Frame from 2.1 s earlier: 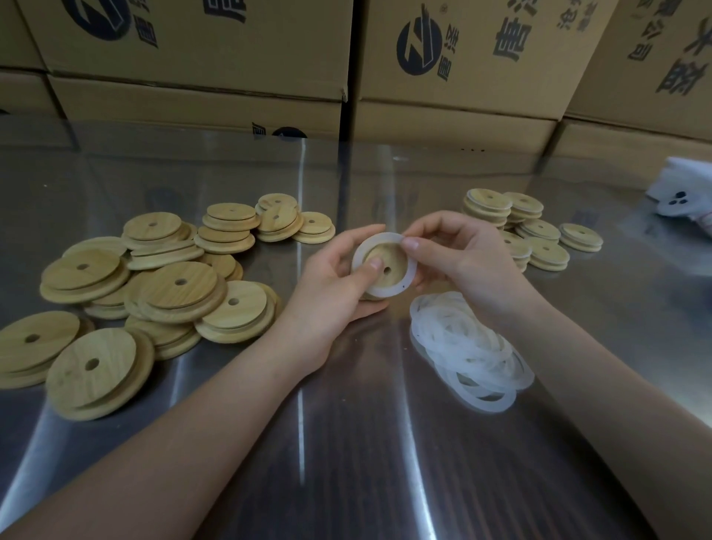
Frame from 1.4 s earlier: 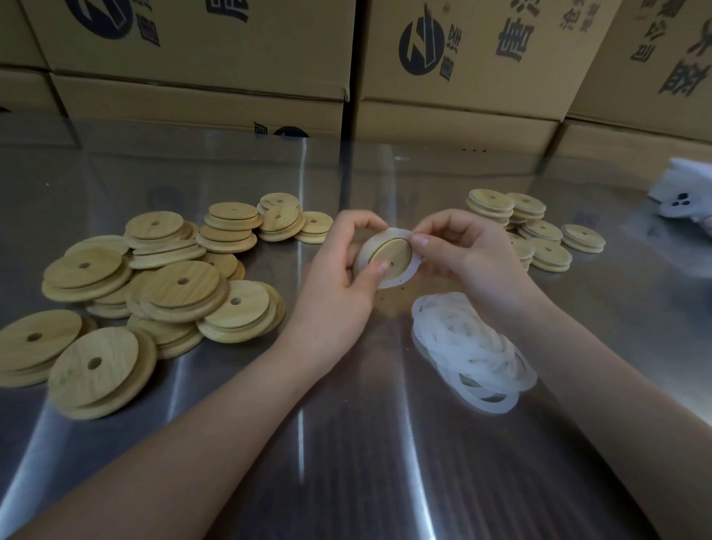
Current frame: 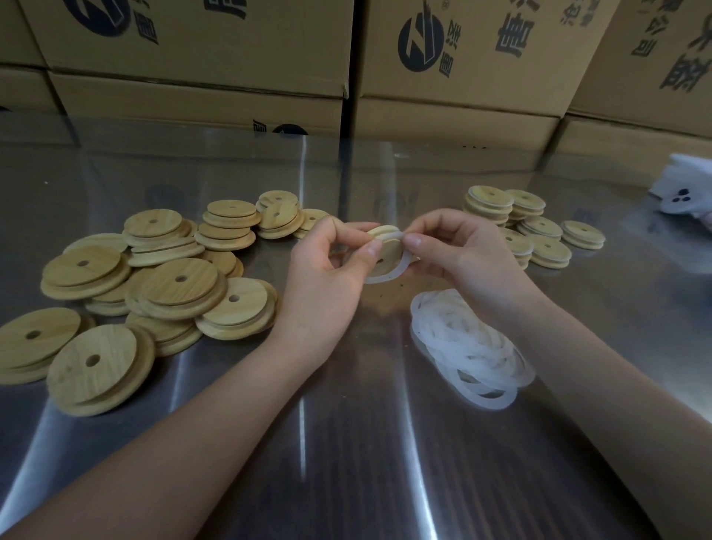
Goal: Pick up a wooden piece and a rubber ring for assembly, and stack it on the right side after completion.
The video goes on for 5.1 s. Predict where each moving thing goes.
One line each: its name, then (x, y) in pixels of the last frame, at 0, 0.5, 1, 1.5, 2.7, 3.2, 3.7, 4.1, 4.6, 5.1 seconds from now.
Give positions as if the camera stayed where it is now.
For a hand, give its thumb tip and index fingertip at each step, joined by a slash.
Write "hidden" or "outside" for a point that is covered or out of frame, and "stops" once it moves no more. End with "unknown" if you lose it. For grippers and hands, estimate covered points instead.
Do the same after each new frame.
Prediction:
round bamboo lid with hole: (380, 252) (381, 251) (381, 250) (380, 254) (373, 254) (376, 267) (382, 263) (382, 254) (378, 256) (373, 248)
translucent white rubber ring: (385, 257) (386, 258) (386, 259) (385, 261) (374, 254) (380, 272) (383, 269) (383, 261) stops
left hand: (375, 246)/(374, 248) (374, 241)/(370, 247) (374, 240)/(364, 248) (368, 241)/(357, 248) (359, 241)/(369, 225) (392, 263)/(379, 238) (383, 256)/(384, 211) (378, 251)/(380, 204) (380, 251)/(388, 229) (380, 251)/(385, 219)
right hand: (404, 237)/(400, 238) (403, 236)/(402, 236) (405, 234)/(403, 236) (402, 238)/(402, 241) (396, 243)/(397, 248) (396, 252)/(401, 250) (395, 244)/(397, 236) (398, 238)/(401, 236) (402, 243)/(405, 242) (391, 250)/(398, 231)

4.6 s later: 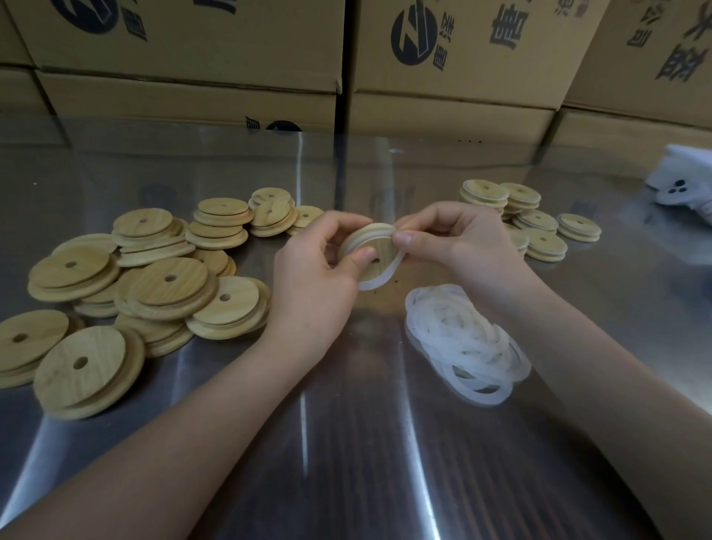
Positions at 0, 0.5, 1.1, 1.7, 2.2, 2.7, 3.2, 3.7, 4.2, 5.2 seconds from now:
round bamboo lid with hole: (370, 252) (365, 244) (363, 245) (362, 247) (363, 244) (363, 246) (359, 242) stops
translucent white rubber ring: (373, 259) (372, 255) (367, 255) (365, 255) (370, 251) (369, 253) (364, 251) stops
left hand: (372, 247)/(380, 224) (372, 247)/(376, 214) (377, 255)/(380, 239) (374, 256)/(378, 239) (378, 258)/(368, 239) (379, 256)/(387, 223) (359, 253)/(372, 221) (350, 261)/(370, 229) (357, 260)/(372, 231) (373, 253)/(377, 234)
right hand: (394, 238)/(397, 237) (383, 245)/(390, 226) (383, 256)/(388, 253) (385, 258)/(391, 254) (388, 251)/(394, 237) (389, 250)/(392, 246) (390, 249)/(395, 247) (393, 255)/(395, 253) (391, 251)/(394, 251) (384, 249)/(387, 249)

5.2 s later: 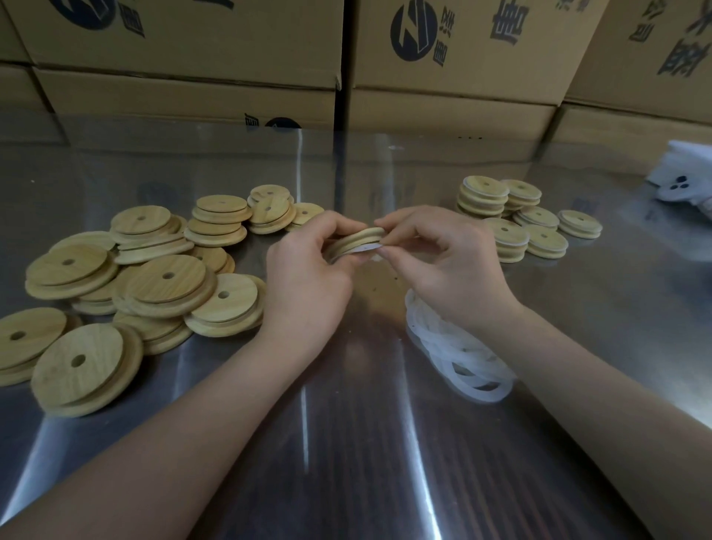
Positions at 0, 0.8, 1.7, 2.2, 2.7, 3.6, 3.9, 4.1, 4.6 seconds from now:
left hand: (372, 250)/(376, 231) (359, 259)/(375, 238) (374, 252)/(365, 229) (369, 252)/(380, 228) (365, 255)/(383, 226) (371, 252)/(378, 226) (363, 244)/(371, 225) (371, 252)/(366, 231) (366, 258)/(364, 236)

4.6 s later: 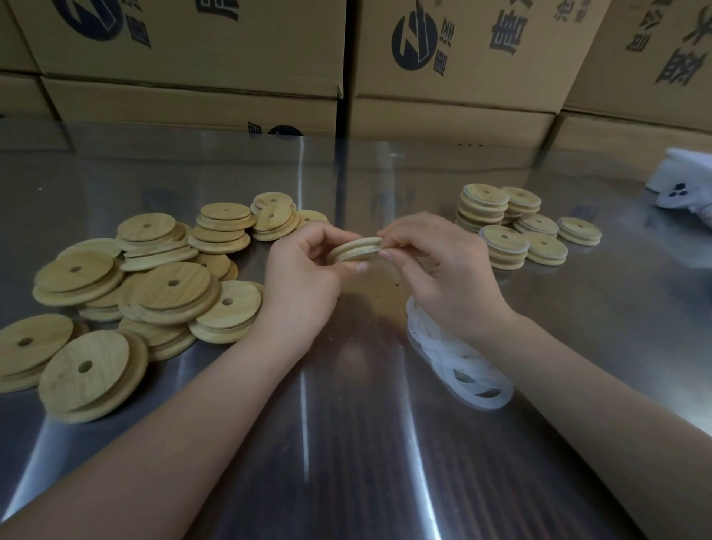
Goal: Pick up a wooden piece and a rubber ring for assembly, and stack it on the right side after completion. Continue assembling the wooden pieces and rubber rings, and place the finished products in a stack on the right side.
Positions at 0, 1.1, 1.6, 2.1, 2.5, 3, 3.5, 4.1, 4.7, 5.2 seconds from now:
round bamboo lid with hole: (356, 249) (365, 261) (364, 256) (362, 256) (375, 253) (471, 212) (508, 227) stops
translucent white rubber ring: (357, 254) (366, 263) (364, 257) (361, 257) (375, 254) (471, 215) (508, 230) stops
round bamboo lid with hole: (227, 308) (227, 308) (227, 308) (227, 308) (227, 308) (227, 308) (227, 308) (227, 308) (224, 310) (276, 287)
round bamboo lid with hole: (175, 291) (175, 291) (175, 291) (175, 291) (175, 291) (175, 291) (175, 291) (175, 291) (175, 291) (187, 303)
left hand: (368, 265)/(366, 244) (376, 264)/(372, 239) (367, 251)/(355, 222) (362, 248)/(361, 219) (369, 251)/(366, 218) (363, 259)/(376, 242) (363, 270)/(383, 266) (360, 272)/(386, 271) (338, 298)/(319, 273) (368, 282)/(359, 265)
right hand: (390, 246)/(389, 247) (390, 248)/(387, 245) (397, 238)/(392, 240) (393, 242)/(391, 250) (402, 236)/(402, 247) (501, 206)/(505, 210) (533, 220)/(534, 229) (546, 229)/(536, 234) (463, 233)/(448, 230) (425, 261)/(420, 268)

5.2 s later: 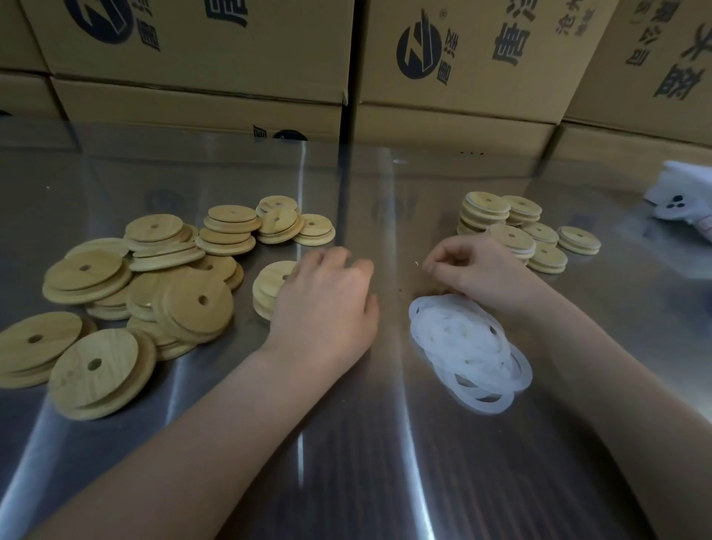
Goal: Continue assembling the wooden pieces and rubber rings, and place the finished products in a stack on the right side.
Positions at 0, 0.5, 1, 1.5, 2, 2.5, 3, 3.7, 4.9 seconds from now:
round bamboo lid with hole: hidden hidden hidden (332, 268) (358, 272) (375, 293) (361, 280) (371, 276) (380, 266)
translucent white rubber ring: hidden hidden hidden (436, 324) (429, 315) (431, 317) (422, 310) (390, 285) (384, 268)
round bamboo lid with hole: (197, 304) (238, 335) stops
left hand: (372, 286)/(364, 269) (349, 281)/(345, 252) (324, 282)/(323, 254) (348, 276)/(346, 226) (418, 271)/(357, 256) (387, 224)/(391, 275) (350, 208)/(372, 253) (356, 215)/(378, 251) (385, 255)/(390, 230)
right hand: (428, 267)/(423, 274) (425, 307)/(428, 308) (425, 315)/(426, 310) (421, 305)/(427, 302) (420, 288)/(422, 286) (417, 295)/(413, 291) (417, 292)/(423, 283) (399, 265)/(403, 265) (398, 247)/(398, 245)

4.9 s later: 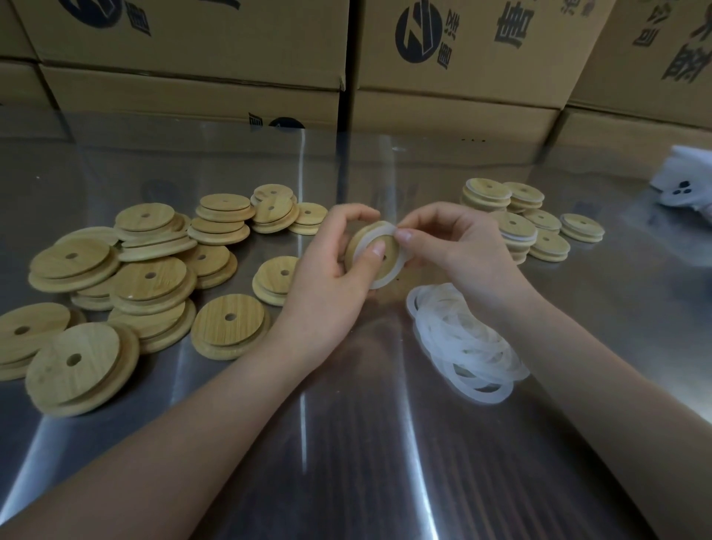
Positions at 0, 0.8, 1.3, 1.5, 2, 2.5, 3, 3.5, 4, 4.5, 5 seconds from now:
left hand: (381, 242)/(385, 215) (364, 231)/(363, 239) (357, 230)/(354, 238) (358, 231)/(355, 238) (361, 236)/(355, 241) (364, 236)/(362, 243) (364, 237)/(356, 245) (377, 254)/(388, 212) (368, 237)/(377, 204) (363, 231)/(374, 196) (363, 238)/(369, 193)

